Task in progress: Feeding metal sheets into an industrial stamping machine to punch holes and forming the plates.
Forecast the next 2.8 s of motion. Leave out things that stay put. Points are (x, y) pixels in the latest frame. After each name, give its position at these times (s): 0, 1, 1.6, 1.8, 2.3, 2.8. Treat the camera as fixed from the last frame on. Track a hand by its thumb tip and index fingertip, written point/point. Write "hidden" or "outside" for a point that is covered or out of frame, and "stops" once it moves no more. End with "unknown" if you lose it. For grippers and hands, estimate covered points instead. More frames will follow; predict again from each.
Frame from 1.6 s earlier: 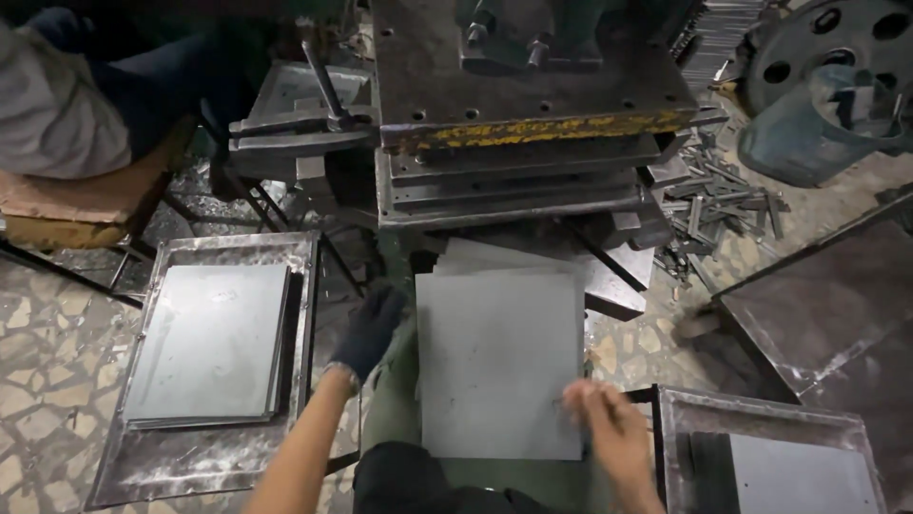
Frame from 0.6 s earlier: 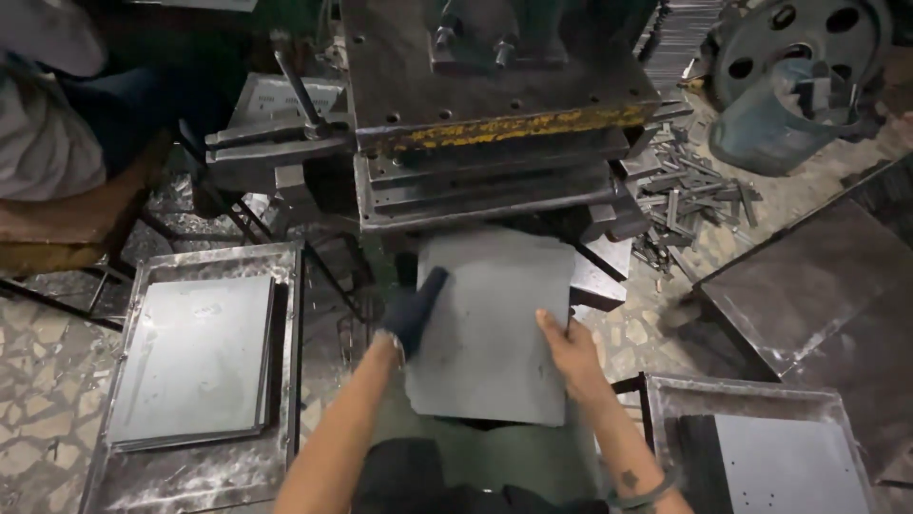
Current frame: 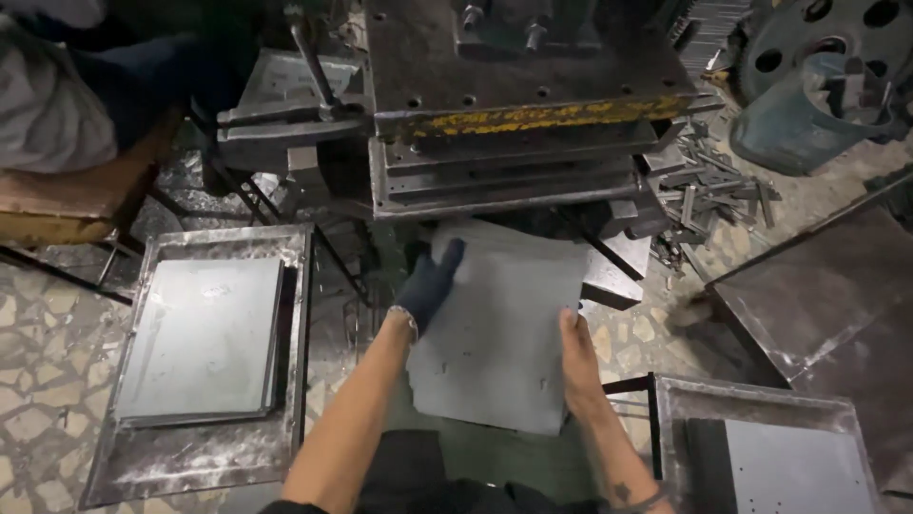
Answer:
gray metal sheet: (203, 336) (230, 362) (373, 261) (470, 229) (485, 181) (511, 183)
left hand: (464, 247)/(429, 261) (301, 398)/(261, 372) (314, 324)/(322, 316) (405, 280)/(396, 250) (420, 202)/(420, 204) (449, 204)/(448, 206)
right hand: (557, 323)/(572, 311) (624, 340)/(614, 331) (479, 359)/(460, 345) (507, 291)/(495, 297) (508, 190)/(514, 200) (534, 190)/(539, 200)

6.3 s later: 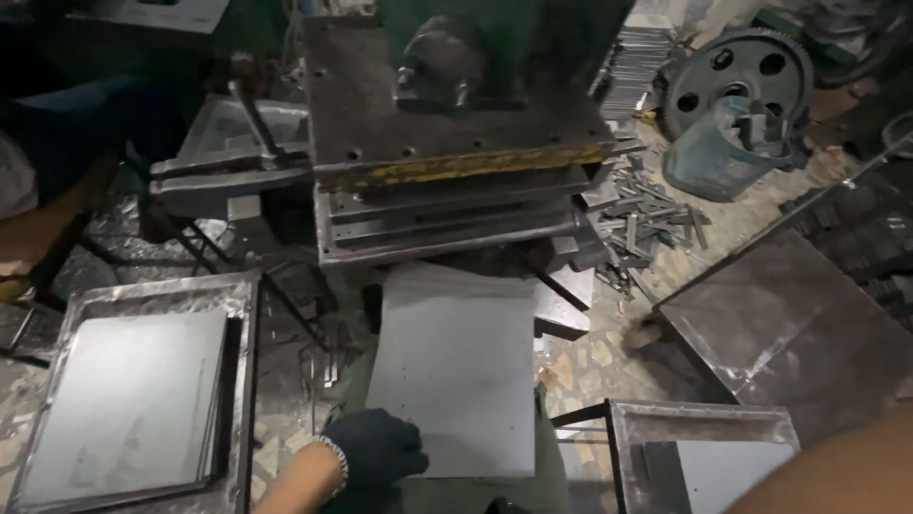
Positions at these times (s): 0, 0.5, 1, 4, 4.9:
gray metal sheet: (128, 404) (128, 404) (128, 404) (179, 418) (459, 228)
left hand: (420, 462)/(402, 458) (406, 442)/(391, 440) (235, 341)/(227, 334) outside/(138, 497) (401, 256)/(402, 260)

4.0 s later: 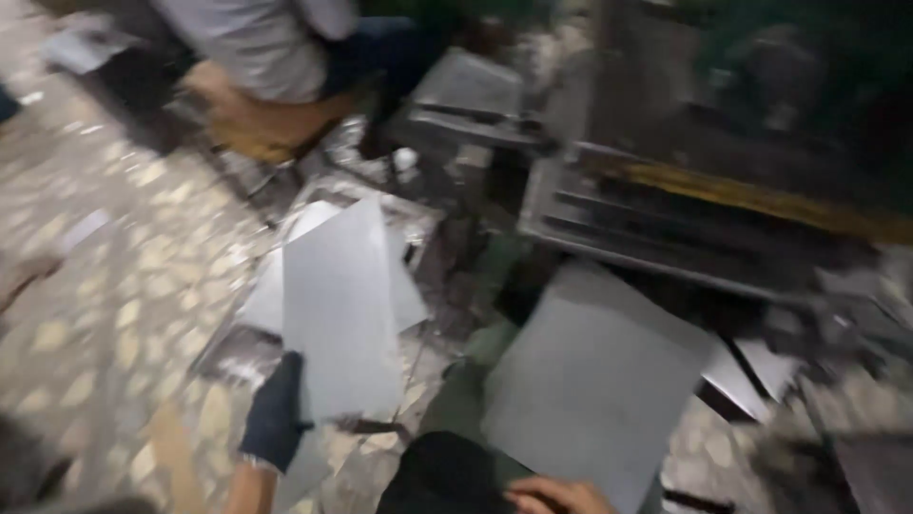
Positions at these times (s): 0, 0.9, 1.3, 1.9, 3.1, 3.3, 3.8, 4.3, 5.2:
gray metal sheet: (341, 311) (689, 256) (706, 250) (715, 253) (610, 409) stops
gray metal sheet: (404, 293) (404, 293) (404, 293) (404, 293) (404, 293) (404, 293) (289, 305) (489, 291) (684, 328)
left hand: (303, 428)/(295, 357) (588, 257)/(583, 260) (608, 253)/(612, 258) (627, 250)/(619, 252) (517, 377)/(504, 372) (502, 285)/(487, 233) (248, 339)/(237, 362) (408, 329)/(409, 326) (568, 303)/(573, 311)
right hand: (522, 504)/(514, 491) (681, 277)/(673, 281) (686, 264)/(685, 277) (699, 266)/(695, 282) (590, 484)/(567, 492) (612, 448)/(588, 453) (600, 453)/(575, 453) (540, 475)/(530, 443) (638, 406)/(624, 398)

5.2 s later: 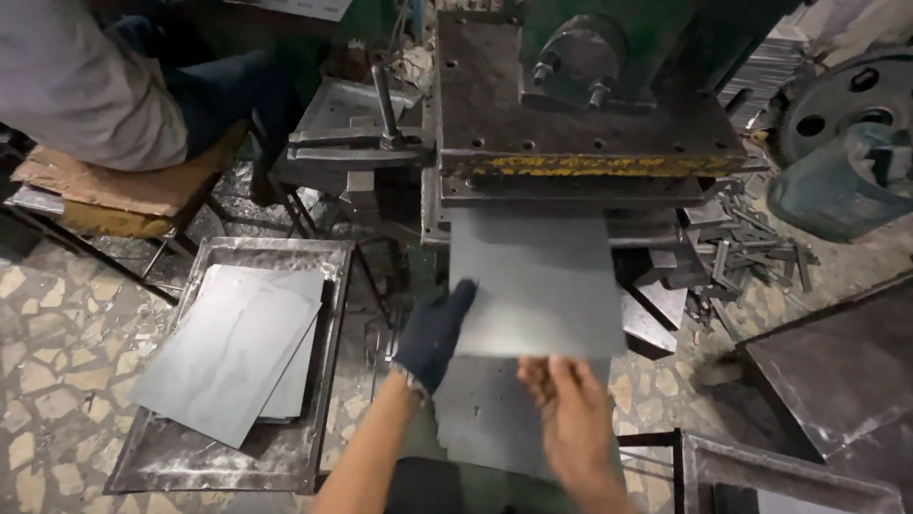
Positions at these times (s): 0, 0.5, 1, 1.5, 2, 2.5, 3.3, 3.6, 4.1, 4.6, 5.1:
gray metal sheet: (535, 281) (549, 221) (575, 217) (572, 227) (577, 238) (564, 379) stops
gray metal sheet: (228, 354) (228, 354) (228, 354) (228, 354) (228, 354) (222, 346) (343, 293) (547, 279) (556, 255) (554, 215) (571, 219)
left hand: (469, 288)/(479, 294) (496, 238)/(495, 243) (514, 236)/(515, 241) (511, 240)/(512, 248) (454, 280)/(442, 283) (247, 433)/(213, 386) (300, 395)/(276, 378) (453, 314)/(474, 315) (484, 283)/(482, 292) (496, 230)/(497, 236) (515, 234)/(514, 238)
right hand: (556, 363)/(544, 359) (560, 241)/(564, 245) (580, 237)/(584, 245) (579, 238)/(580, 249) (563, 254)/(554, 261) (530, 470)/(509, 482) (502, 437)/(480, 436) (543, 348)/(523, 350) (546, 291)/(547, 307) (546, 226)/(549, 234) (562, 226)/(563, 233)

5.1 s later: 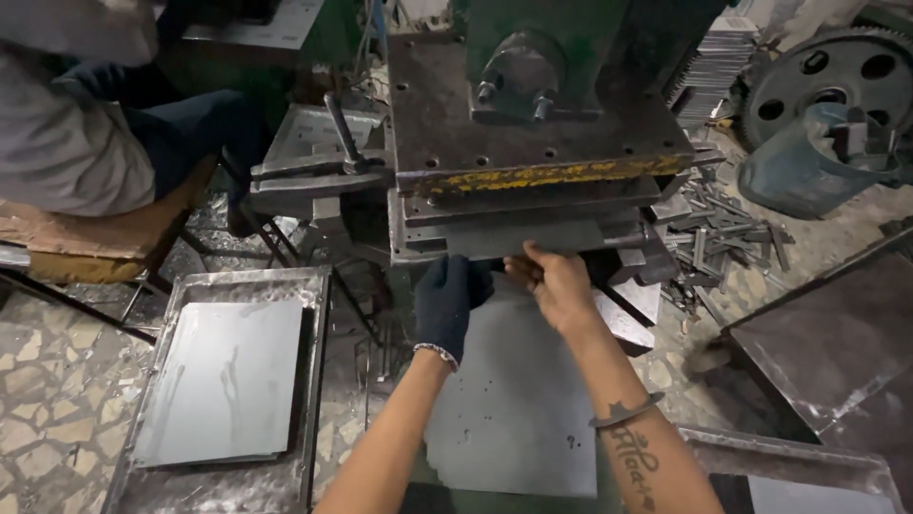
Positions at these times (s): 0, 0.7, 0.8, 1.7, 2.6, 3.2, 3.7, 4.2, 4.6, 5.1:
gray metal sheet: (524, 236) (528, 240) (529, 240) (511, 390) stops
gray metal sheet: (221, 381) (221, 381) (221, 381) (200, 398) (353, 304) (473, 263) (511, 233) (524, 237) stops
left hand: (475, 254)/(477, 257) (479, 254)/(482, 260) (485, 257)/(484, 263) (299, 408)/(241, 399) (307, 360)/(320, 344) (447, 272)/(438, 269) (460, 255)/(464, 257) (460, 260)/(463, 260) (473, 254)/(479, 260) (472, 252)/(477, 257)
right hand: (525, 241)/(528, 247) (530, 240)/(540, 245) (532, 239)/(542, 247) (550, 444)/(527, 459) (475, 401)/(457, 379) (539, 278)/(546, 294) (537, 236)/(539, 245) (548, 237)/(557, 245) stops

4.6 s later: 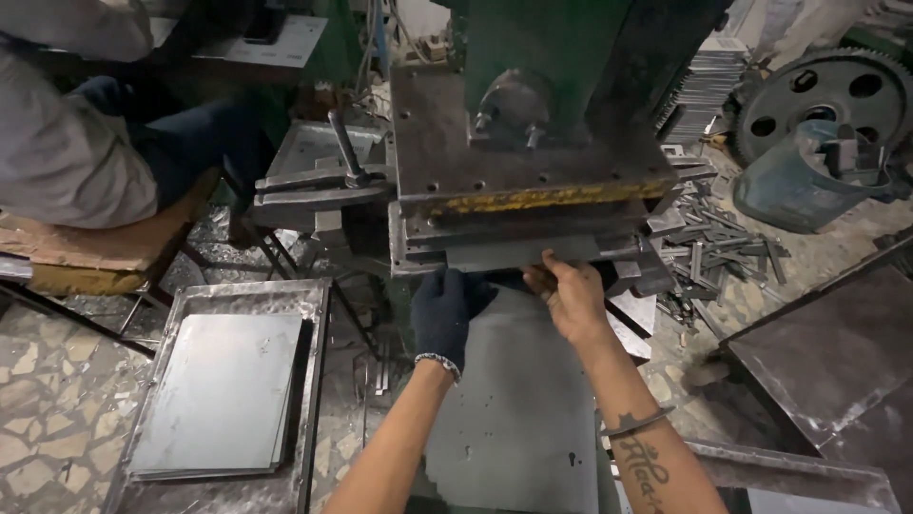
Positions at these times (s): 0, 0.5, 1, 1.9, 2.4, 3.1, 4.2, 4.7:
gray metal sheet: (521, 253) (522, 255) (521, 401) (508, 403) stops
gray metal sheet: (218, 393) (218, 393) (218, 393) (227, 423) (277, 341) (508, 250) (521, 248) (522, 256)
left hand: (469, 268)/(475, 275) (468, 266)/(473, 271) (433, 485)/(425, 487) (272, 463)/(249, 443) (214, 423)/(235, 413) (452, 267)/(454, 272) (470, 263)/(473, 265) (467, 279)/(466, 285)
right hand: (548, 250)/(553, 257) (548, 253)/(550, 262) (556, 509)/outside (532, 451)/(516, 463) (501, 444)/(482, 456) (517, 260)/(512, 269) (532, 247)/(534, 253) (538, 263)/(539, 276)

